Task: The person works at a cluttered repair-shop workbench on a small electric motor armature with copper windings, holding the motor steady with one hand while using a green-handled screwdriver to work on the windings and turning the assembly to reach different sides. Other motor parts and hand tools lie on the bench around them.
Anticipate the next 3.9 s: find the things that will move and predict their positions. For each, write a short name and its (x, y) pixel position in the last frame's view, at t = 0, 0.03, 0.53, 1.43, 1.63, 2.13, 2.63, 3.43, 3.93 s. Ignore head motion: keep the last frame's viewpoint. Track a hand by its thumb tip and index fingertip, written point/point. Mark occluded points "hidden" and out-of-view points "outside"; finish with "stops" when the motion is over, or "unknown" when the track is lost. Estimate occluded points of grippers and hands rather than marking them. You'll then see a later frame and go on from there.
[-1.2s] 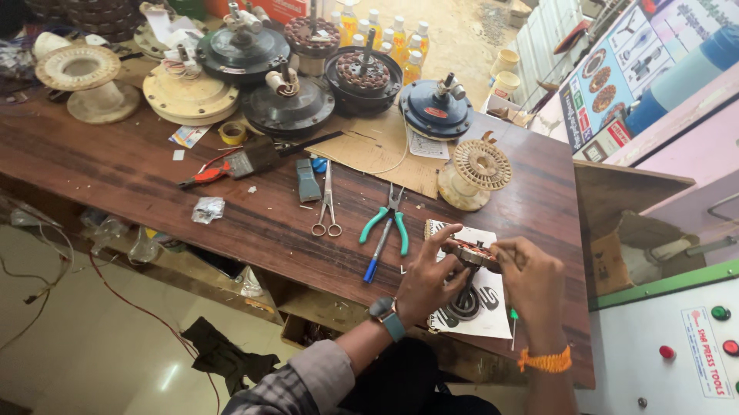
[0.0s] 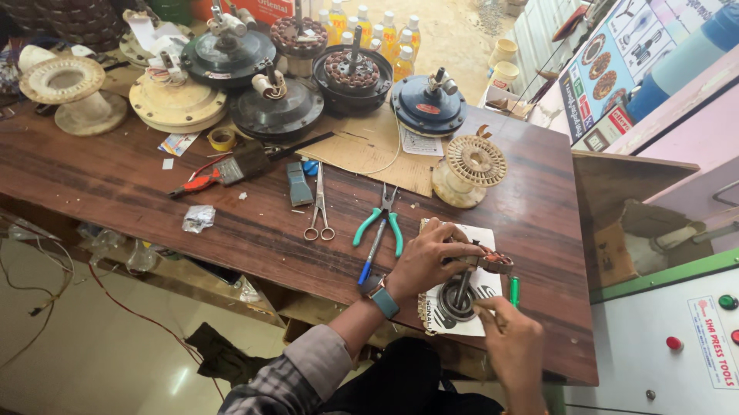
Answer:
small motor armature with copper windings: (482, 259) (482, 259) (482, 258) (487, 258) (487, 260) (484, 258) (481, 255) (461, 250) (488, 262)
left hand: (470, 268)/(482, 252) (469, 268)/(482, 251) (470, 288)/(463, 278) (476, 267)/(479, 244) (477, 267)/(485, 250) (473, 267)/(485, 248) (469, 278)/(462, 269) (460, 270)/(449, 267) (484, 278)/(492, 239)
right hand: (479, 308)/(482, 302) (473, 307)/(476, 301) (471, 313)/(473, 304) (506, 240)/(511, 236) (522, 256)/(527, 252) (473, 290)/(476, 283) (482, 298)/(483, 290) (476, 233)/(480, 229) (503, 233)/(508, 229)

